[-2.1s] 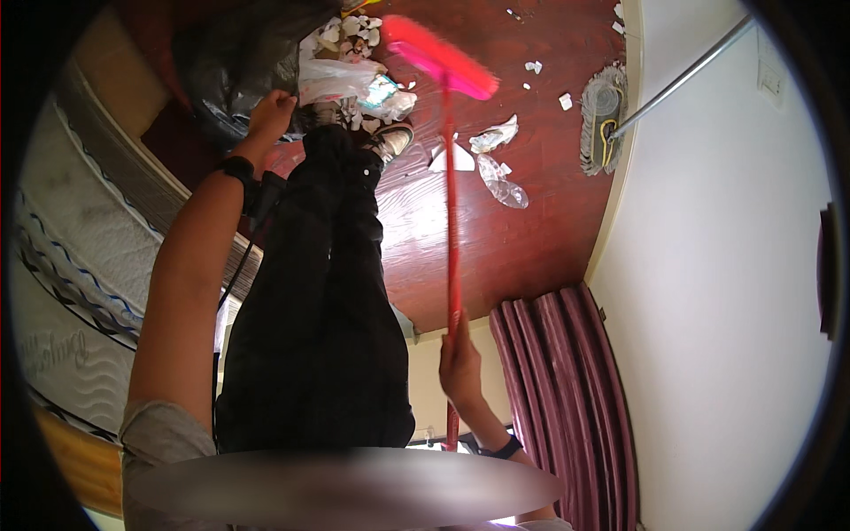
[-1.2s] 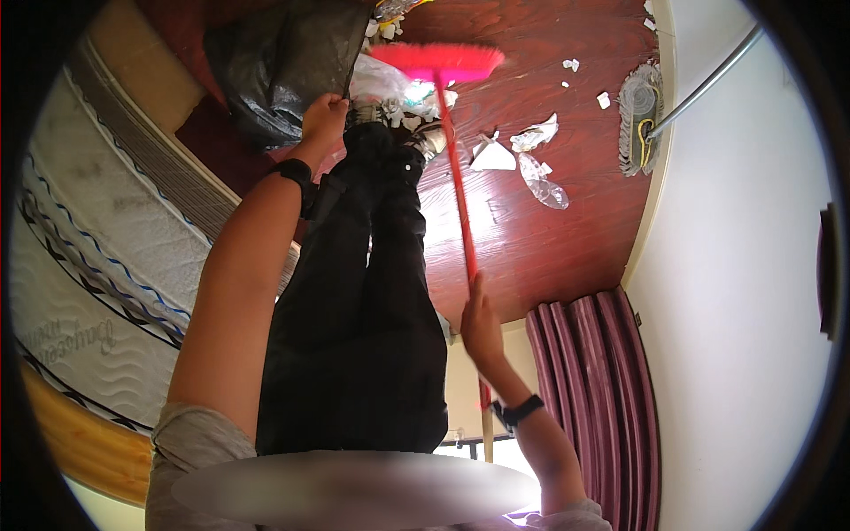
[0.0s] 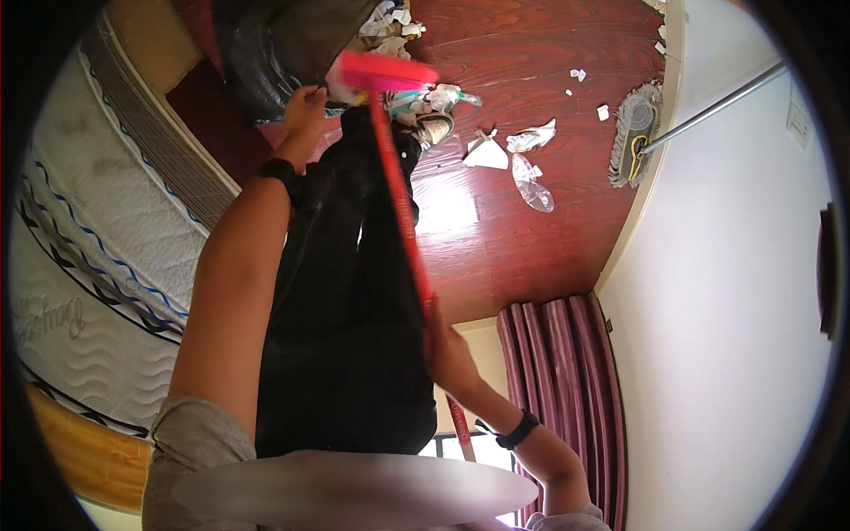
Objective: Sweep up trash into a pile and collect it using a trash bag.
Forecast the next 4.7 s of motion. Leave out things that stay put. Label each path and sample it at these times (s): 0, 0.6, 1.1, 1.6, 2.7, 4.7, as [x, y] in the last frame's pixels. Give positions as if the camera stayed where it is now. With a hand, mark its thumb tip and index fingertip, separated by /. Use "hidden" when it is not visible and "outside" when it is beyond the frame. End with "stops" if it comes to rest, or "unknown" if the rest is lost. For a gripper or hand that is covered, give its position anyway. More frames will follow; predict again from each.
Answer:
red broom with pink head: [401, 206] [518, 273] [513, 286] [427, 227] [467, 233] [458, 224]
white plastic bag with red print: [345, 80] [377, 60] [377, 60] [377, 60] [377, 60] [374, 87]
clear plastic wrapper: [533, 187] [533, 187] [530, 170] hidden [487, 72] [475, 44]
flat white paper piece: [486, 153] [486, 153] [486, 153] [418, 133] [429, 111] hidden
crumpled white paper: [531, 137] [531, 137] [547, 144] [448, 3] outside outside
pile of small paper scraps: [418, 98] [420, 94] [420, 94] [402, 66] [421, 50] [410, 43]
left hand: [325, 90]/[321, 90] [331, 102]/[325, 100] [340, 100]/[334, 99] [337, 107]/[330, 104] [339, 85]/[332, 82] [340, 110]/[336, 109]
right hand: [431, 334]/[447, 292] [489, 365]/[498, 348] [504, 319]/[502, 316] [433, 358]/[433, 326] [451, 335]/[472, 311] [450, 334]/[469, 310]

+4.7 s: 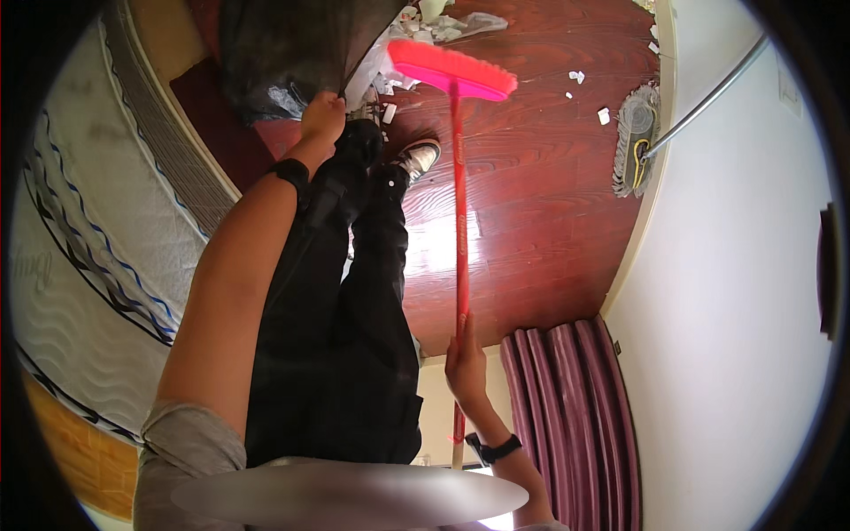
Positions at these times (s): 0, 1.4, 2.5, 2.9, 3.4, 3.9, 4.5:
red broom with pink head: [461, 212] [521, 199] [454, 195] [464, 175] [475, 210] [388, 202] [423, 249]
white plastic bag with red print: [375, 69] [414, 37] [356, 74] [376, 65] [363, 72] [355, 83] [370, 65]
pile of small paper scraps: [412, 33] hidden [401, 20] stops
left hand: [339, 98]/[335, 99] [337, 97]/[331, 98] [316, 88]/[311, 90] [331, 94]/[327, 95] [320, 94]/[312, 95] [332, 94]/[328, 93] [320, 88]/[313, 88]
right hand: [453, 338]/[474, 309] [511, 318]/[531, 290] [468, 362]/[486, 325] [450, 295]/[472, 261] [474, 366]/[495, 332] [405, 323]/[422, 284] [440, 404]/[458, 370]

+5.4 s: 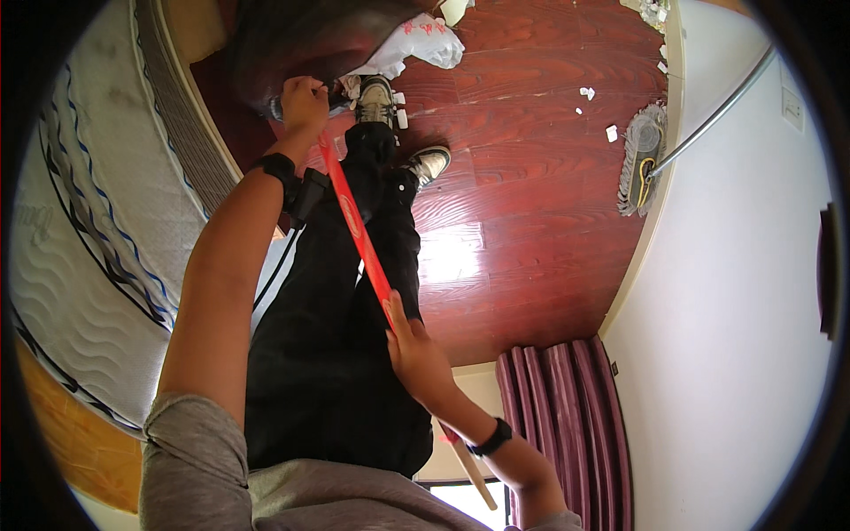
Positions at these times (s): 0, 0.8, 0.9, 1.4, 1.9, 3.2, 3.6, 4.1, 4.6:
red broom with pink head: [359, 232] [538, 218] [539, 187] [349, 236] [430, 256] [673, 302] hidden hidden [696, 390]
black trash bag: [316, 46] [319, 47] [317, 45] [320, 37] [311, 33] hidden hidden hidden [508, 282]
white plastic bag with red print: [414, 45] [444, 49] [444, 49] hidden hidden outside outside hidden hidden
left hand: [321, 87]/[315, 83] [348, 101]/[342, 101] [348, 101]/[343, 102] [329, 93]/[324, 88] [309, 73]/[306, 69] unknown
right hand: [391, 337]/[400, 295] [501, 335]/[523, 311] [503, 309]/[528, 284] [380, 362]/[395, 311] [433, 434]/[455, 399] [763, 237]/[714, 266] unknown

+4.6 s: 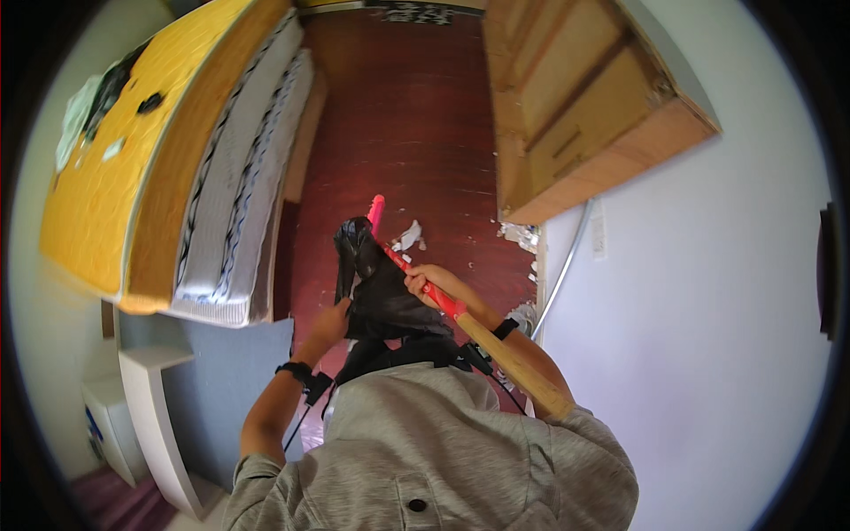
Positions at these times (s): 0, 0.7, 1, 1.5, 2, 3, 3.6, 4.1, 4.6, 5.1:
red broom with pink head: [414, 275] [361, 357] [385, 347] [514, 326] [572, 300] [467, 289] [586, 285] [523, 287] [499, 381] [492, 380]
black trash bag: [382, 292] [307, 431] [337, 443] [413, 479] [427, 451] [371, 415] [408, 372] [404, 329] [423, 297] [428, 316]
clear plastic wrapper: [373, 284] [373, 284] [373, 284] [454, 308] [516, 319] stops
pile of small paper scraps: [398, 250] [398, 250] [398, 250] [398, 250] [398, 250] [404, 267] [532, 274] [524, 263] stops
left hand: [347, 315]/[350, 306] [304, 438]/[307, 434] [359, 456]/[357, 456] [400, 470]/[399, 470] [412, 440]/[411, 440] [382, 429]/[384, 428] [391, 382]/[390, 381] [378, 358]/[377, 356] [381, 305]/[382, 307] [383, 295]/[384, 294]
right hand: [409, 269]/[409, 272] [395, 376]/[398, 379] [443, 360]/[441, 350] [584, 326]/[580, 317] [624, 318]/[620, 308] [541, 307]/[534, 300] [643, 308]/[639, 305] [556, 348]/[552, 348] [486, 478]/[492, 472] [466, 447]/[480, 435]

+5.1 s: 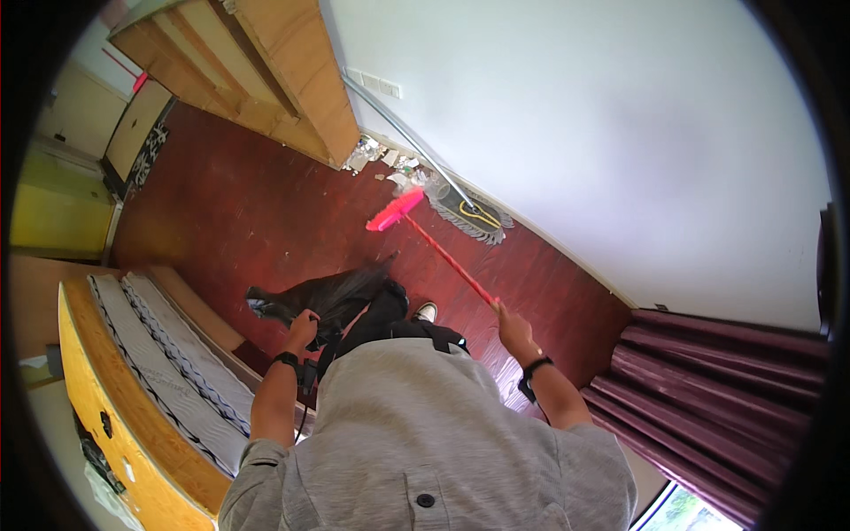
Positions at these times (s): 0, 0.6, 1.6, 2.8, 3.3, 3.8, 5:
red broom with pink head: [449, 259] [458, 255] [432, 244] [462, 255] [446, 251] [433, 180] [377, 168]
black trash bag: [329, 296] [321, 316] [313, 279] [354, 217] [370, 157] [381, 153] [381, 153]
clear plastic wrapper: [436, 190] [441, 185] [400, 166] [400, 166] hidden hidden hidden
left hand: [314, 320]/[315, 317] [306, 342]/[310, 340] [298, 294]/[300, 294] [354, 186]/[353, 185] [399, 153]/[399, 148] [312, 279]/[313, 284] [354, 249]/[359, 249]
right hand: [505, 321]/[501, 300] [506, 320]/[507, 312] [518, 337]/[517, 324] [550, 387]/[553, 377] [595, 347]/[591, 344] [529, 235]/[520, 220] [458, 140]/[440, 139]

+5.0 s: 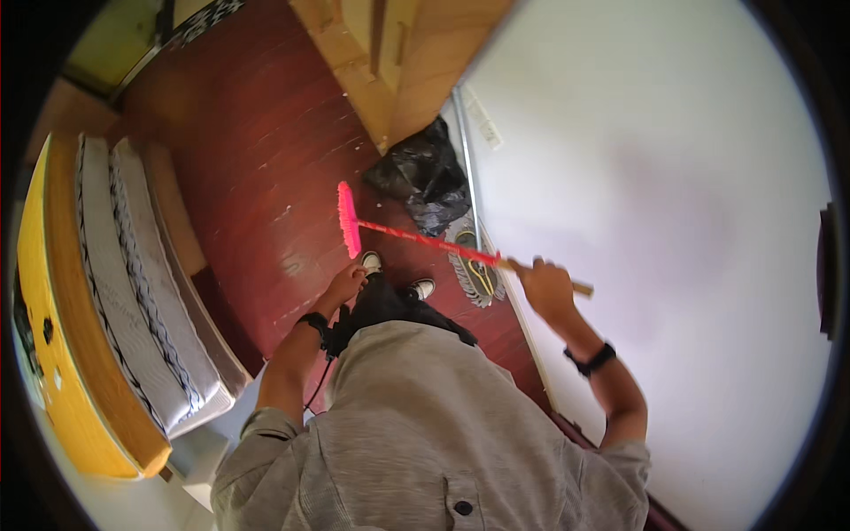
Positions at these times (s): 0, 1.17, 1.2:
red broom with pink head: [438, 244] [441, 128] [438, 126]
left hand: [363, 275]/[367, 275] [338, 322]/[340, 321] [339, 324]/[341, 324]
right hand: [528, 274]/[513, 259] [487, 81]/[489, 80] [484, 82]/[486, 81]

